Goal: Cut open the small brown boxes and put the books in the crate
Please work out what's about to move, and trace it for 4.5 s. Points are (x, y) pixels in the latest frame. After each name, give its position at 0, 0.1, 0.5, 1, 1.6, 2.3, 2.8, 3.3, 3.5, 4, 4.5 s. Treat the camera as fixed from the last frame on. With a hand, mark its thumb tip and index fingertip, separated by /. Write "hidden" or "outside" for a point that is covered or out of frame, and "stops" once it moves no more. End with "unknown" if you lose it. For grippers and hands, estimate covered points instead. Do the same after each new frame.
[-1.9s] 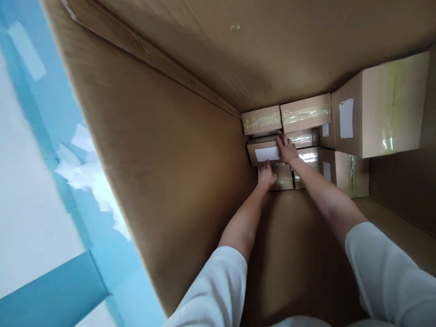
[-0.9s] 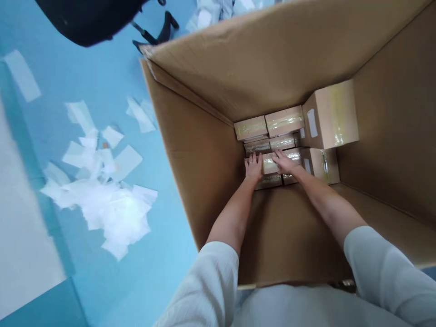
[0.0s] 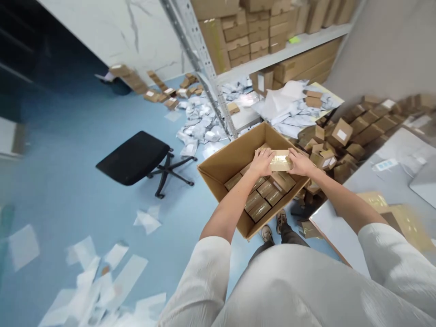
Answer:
small brown taped box: (281, 161) (291, 160) (341, 184) (356, 220) (352, 228) (358, 222) (373, 218) (392, 220) (396, 220) (392, 225) (391, 225)
small brown taped box: (371, 201) (371, 201) (371, 201) (371, 201) (371, 201) (371, 201) (371, 201) (371, 201) (382, 200) (382, 191) (365, 194)
small brown taped box: (405, 225) (405, 225) (405, 225) (405, 225) (405, 225) (405, 225) (405, 225) (428, 223) (434, 230) stops
left hand: (270, 171)/(276, 151) (279, 170)/(287, 148) (324, 190)/(343, 171) (335, 220)/(358, 202) (335, 230)/(355, 214) (347, 225)/(356, 207) (363, 225)/(361, 205) (384, 227)/(372, 207) (393, 229)/(380, 209) (377, 207)/(372, 191) (350, 195)/(348, 186)
right hand: (288, 172)/(286, 160) (299, 173)/(297, 159) (343, 202)/(350, 189) (358, 238)/(367, 224) (355, 244)/(360, 231) (372, 240)/(370, 223) (392, 236)/(397, 224) (405, 237)/(411, 227) (399, 233)/(399, 220) (384, 224)/(386, 214) (384, 225)/(389, 216)

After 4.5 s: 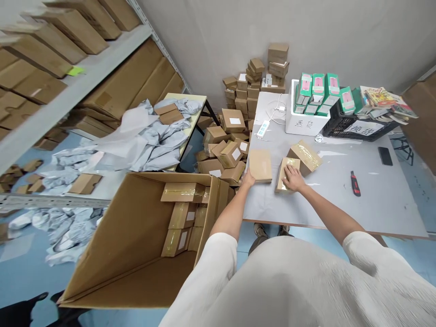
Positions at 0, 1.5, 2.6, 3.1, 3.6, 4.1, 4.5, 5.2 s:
small brown taped box: (287, 174) (280, 170) (277, 165) (277, 162) stops
small brown taped box: (260, 166) (258, 165) (256, 162) (255, 160) stops
left hand: (253, 175)/(250, 167) (278, 187)/(276, 176) (264, 182)/(265, 171) (262, 184)/(264, 171) (283, 178)/(286, 168) (306, 172)/(305, 163) (312, 172)/(309, 160) (302, 171)/(301, 165)
right hand: (283, 178)/(284, 167) (286, 177)/(289, 172) (285, 180)/(285, 171) (283, 176)/(284, 170) (302, 170)/(304, 163) (311, 164)/(314, 157) (321, 164)/(319, 158) (310, 172)/(307, 168)

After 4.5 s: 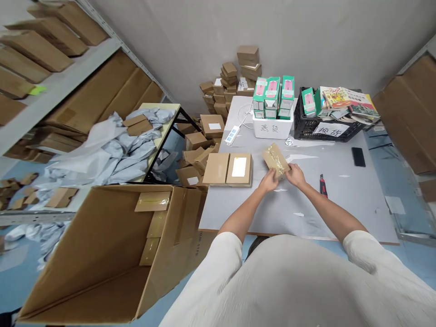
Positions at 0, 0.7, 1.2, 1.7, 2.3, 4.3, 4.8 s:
small brown taped box: (276, 161) (267, 164) (268, 167) (281, 176) (285, 183) (289, 185) (290, 185)
left hand: (276, 180)/(275, 168) (266, 180)/(267, 173) (268, 192)/(268, 179) (281, 203)/(281, 190) (281, 202)/(279, 190) (276, 193)/(270, 179) (277, 185)/(270, 174)
right hand: (285, 171)/(286, 165) (276, 180)/(274, 175) (277, 182)/(278, 174) (290, 191)/(290, 183) (290, 205)/(286, 198) (305, 192)/(305, 184) (306, 185)/(307, 178)

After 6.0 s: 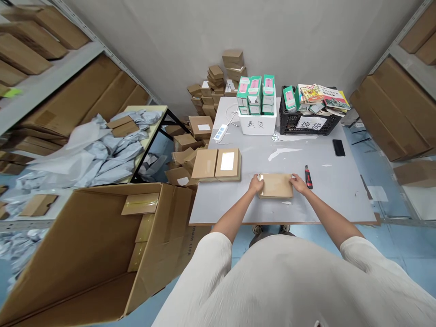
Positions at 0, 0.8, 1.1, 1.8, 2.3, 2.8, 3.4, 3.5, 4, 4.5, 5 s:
small brown taped box: (276, 185) (281, 173) (282, 175) (277, 172) (269, 172) (273, 173) (277, 168) (273, 169) (270, 170) (274, 175) (274, 176)
left hand: (264, 180)/(258, 174) (270, 178)/(267, 169) (269, 181)/(269, 173) (274, 179)/(275, 172) (266, 173)/(264, 165) (265, 173)/(267, 167) (278, 173)/(281, 166) (279, 172)/(278, 164) (260, 173)/(259, 165) (261, 180)/(261, 174) (260, 183)/(259, 176)
right hand: (290, 178)/(291, 174) (294, 171)/(298, 166) (295, 177)/(295, 173) (289, 172)/(285, 167) (275, 173)/(273, 167) (284, 173)/(283, 167) (290, 171)/(290, 165) (286, 172)/(285, 166) (283, 178)/(284, 175) (289, 178)/(289, 176) (301, 178)/(301, 176)

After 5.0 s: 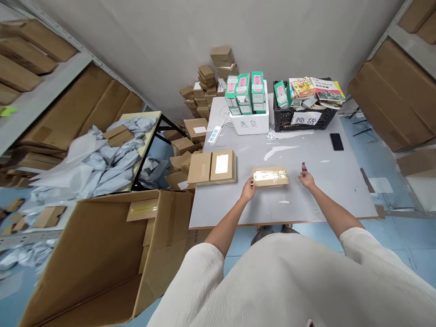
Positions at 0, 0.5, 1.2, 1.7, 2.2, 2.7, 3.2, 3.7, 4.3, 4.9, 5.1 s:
red and black utility knife: (305, 172) (304, 172) (283, 164) (268, 172) (267, 174) (265, 174) (265, 174) (265, 175) (275, 173) (290, 172) (289, 173)
left hand: (256, 184)/(255, 177) (255, 184)/(252, 178) (258, 182)/(255, 177) (259, 177)/(257, 175) (259, 180)/(257, 176) (259, 179)/(258, 175) (259, 179)/(255, 170) (259, 180)/(258, 169) (257, 180)/(257, 170) (261, 180)/(263, 170) (275, 185)/(277, 174)
right hand: (298, 176)/(298, 174) (300, 178)/(304, 174) (284, 166)/(284, 166) (273, 173)/(271, 172) (271, 175)/(269, 175) (270, 174)/(271, 174) (272, 175)/(271, 174) (273, 176)/(273, 175) (283, 173)/(281, 174) (296, 173)/(295, 174) (296, 172)/(294, 173)

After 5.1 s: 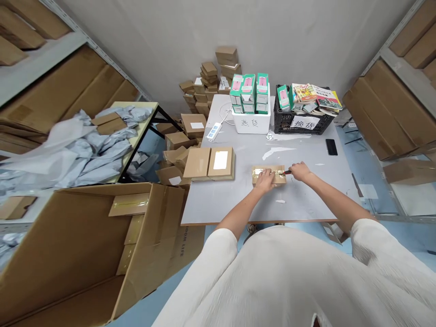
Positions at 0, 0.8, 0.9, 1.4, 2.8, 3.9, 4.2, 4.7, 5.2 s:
red and black utility knife: (287, 173) (292, 173) (293, 174) (294, 178) (299, 178) (292, 178) (300, 173) (274, 166) (279, 171)
left hand: (273, 185)/(275, 174) (271, 185)/(275, 177) (271, 185)/(275, 177) (270, 185)/(275, 177) (274, 175)/(276, 168) (275, 175)/(277, 166) (275, 176)/(276, 167) (269, 183)/(267, 177) (262, 177)/(263, 176)
right hand: (293, 172)/(292, 174) (297, 174)/(295, 175) (297, 176)/(296, 178) (293, 181)/(296, 182) (297, 180)/(294, 178) (294, 181)/(291, 176) (302, 177)/(300, 171) (276, 170)/(275, 167) (278, 174)/(278, 172)

